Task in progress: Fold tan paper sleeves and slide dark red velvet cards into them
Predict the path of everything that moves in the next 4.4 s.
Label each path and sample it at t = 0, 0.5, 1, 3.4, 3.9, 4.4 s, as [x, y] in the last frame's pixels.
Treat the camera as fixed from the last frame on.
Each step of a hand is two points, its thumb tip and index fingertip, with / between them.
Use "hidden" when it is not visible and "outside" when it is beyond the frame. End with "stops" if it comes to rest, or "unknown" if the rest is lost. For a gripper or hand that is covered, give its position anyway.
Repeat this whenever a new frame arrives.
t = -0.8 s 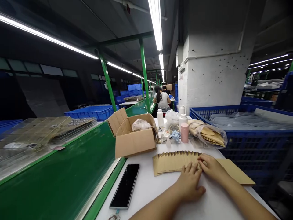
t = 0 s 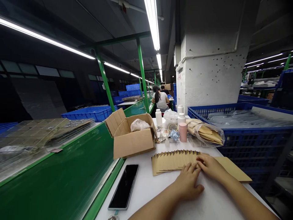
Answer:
right hand: [199, 161]/[197, 163] [198, 161]/[197, 163] [199, 160]/[197, 163] [200, 156]/[193, 158] [196, 156]/[193, 157] [195, 156]/[193, 158]

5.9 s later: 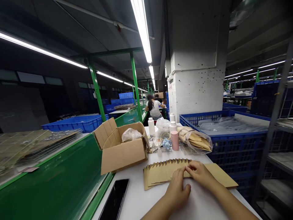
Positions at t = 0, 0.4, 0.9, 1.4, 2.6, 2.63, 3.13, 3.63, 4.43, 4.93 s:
smartphone with black screen: [114, 199] [114, 199] [114, 199] [114, 199] [119, 203] [119, 203] [117, 211] [116, 209] [114, 205] [114, 205]
left hand: [188, 188]/[188, 168] [188, 188]/[187, 168] [189, 187]/[188, 168] [190, 187]/[193, 177] [123, 208]/[110, 191] [123, 210]/[110, 191] [128, 200]/[123, 178] [130, 191]/[127, 174] [189, 188]/[195, 175] [189, 189]/[195, 177]
right hand: [186, 167]/[189, 173] [186, 167]/[189, 173] [188, 165]/[189, 171] [192, 164]/[189, 167] [193, 168]/[192, 171] [193, 168]/[192, 171] [193, 168]/[193, 172] [193, 169]/[193, 173] [194, 166]/[188, 158] [196, 165]/[189, 159]

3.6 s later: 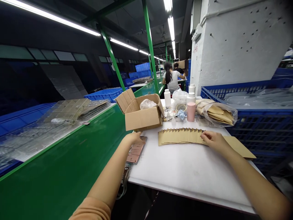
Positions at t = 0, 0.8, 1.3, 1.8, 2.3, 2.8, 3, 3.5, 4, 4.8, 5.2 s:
tan paper sleeve: hidden hidden hidden [193, 133] [191, 135] [196, 138] [197, 137] [195, 139] [194, 142] [194, 138] [195, 139]
left hand: [145, 143]/[143, 133] [195, 149]/[203, 141] [195, 150]/[203, 143] [188, 131]/[187, 133] [188, 131]/[186, 133] [193, 136]/[191, 137] [190, 133]/[191, 137] [194, 143]/[192, 142] [192, 143]/[189, 141] [193, 135]/[198, 138] [194, 135]/[198, 136]
right hand: [202, 136]/[202, 139] [204, 134]/[200, 127] [206, 134]/[200, 128] [198, 135]/[191, 128] [195, 134]/[191, 131] [194, 131]/[196, 136] [195, 130]/[197, 135] [195, 136]/[195, 138] [194, 135]/[196, 139] [196, 130]/[197, 134] [197, 131]/[198, 129]

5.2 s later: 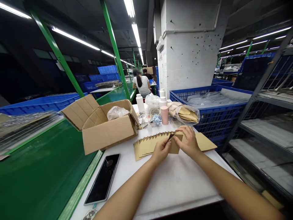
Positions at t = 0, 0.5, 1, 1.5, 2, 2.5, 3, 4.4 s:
tan paper sleeve: [174, 145] [174, 150] [173, 150] [172, 146] [173, 151] [172, 151] [171, 151] [180, 132]
dark red velvet card: hidden hidden hidden hidden hidden hidden [169, 140] [163, 134]
left hand: [173, 141]/[176, 141] [172, 140]/[169, 143] [170, 140]/[167, 143] [168, 141]/[165, 140] [173, 143]/[170, 142] [170, 141]/[168, 143] [168, 143]/[167, 144] [157, 135]/[157, 134]
right hand: [175, 137]/[176, 134] [174, 138]/[174, 140] [174, 138]/[175, 140] [177, 134]/[178, 133] [171, 140]/[174, 143] [171, 140]/[174, 145] [171, 142]/[174, 146] [184, 130]/[188, 133]

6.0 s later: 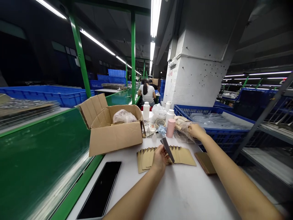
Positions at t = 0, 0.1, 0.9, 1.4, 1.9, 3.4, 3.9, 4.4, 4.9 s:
dark red velvet card: [168, 150] [167, 150] [177, 144] [178, 145] [175, 151] [175, 148] [174, 151] stops
left hand: [164, 145]/[165, 146] [164, 144]/[165, 146] [173, 151]/[169, 148] unknown

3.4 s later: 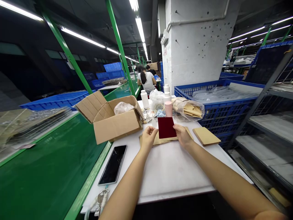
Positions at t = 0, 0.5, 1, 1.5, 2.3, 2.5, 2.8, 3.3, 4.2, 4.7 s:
dark red velvet card: [167, 128] [165, 130] [166, 129] [166, 129] [165, 130] [167, 127] [175, 119] [169, 126] [164, 131] [163, 131]
left hand: [157, 129]/[156, 130] [153, 130]/[153, 129] [153, 130]/[152, 129] [152, 135]/[152, 129] [152, 132]/[151, 129] [151, 132]/[150, 129] [150, 132]/[149, 128] [151, 132]/[151, 129] [155, 134]/[156, 131] [155, 135]/[156, 132]
right hand: [172, 126]/[170, 128] [174, 124]/[172, 130] [173, 125]/[170, 126] [173, 125]/[169, 127] [172, 124]/[169, 128] [174, 123]/[172, 125] [180, 119]/[177, 120] [177, 120]/[172, 126] [168, 133]/[167, 131] [169, 134]/[167, 132]

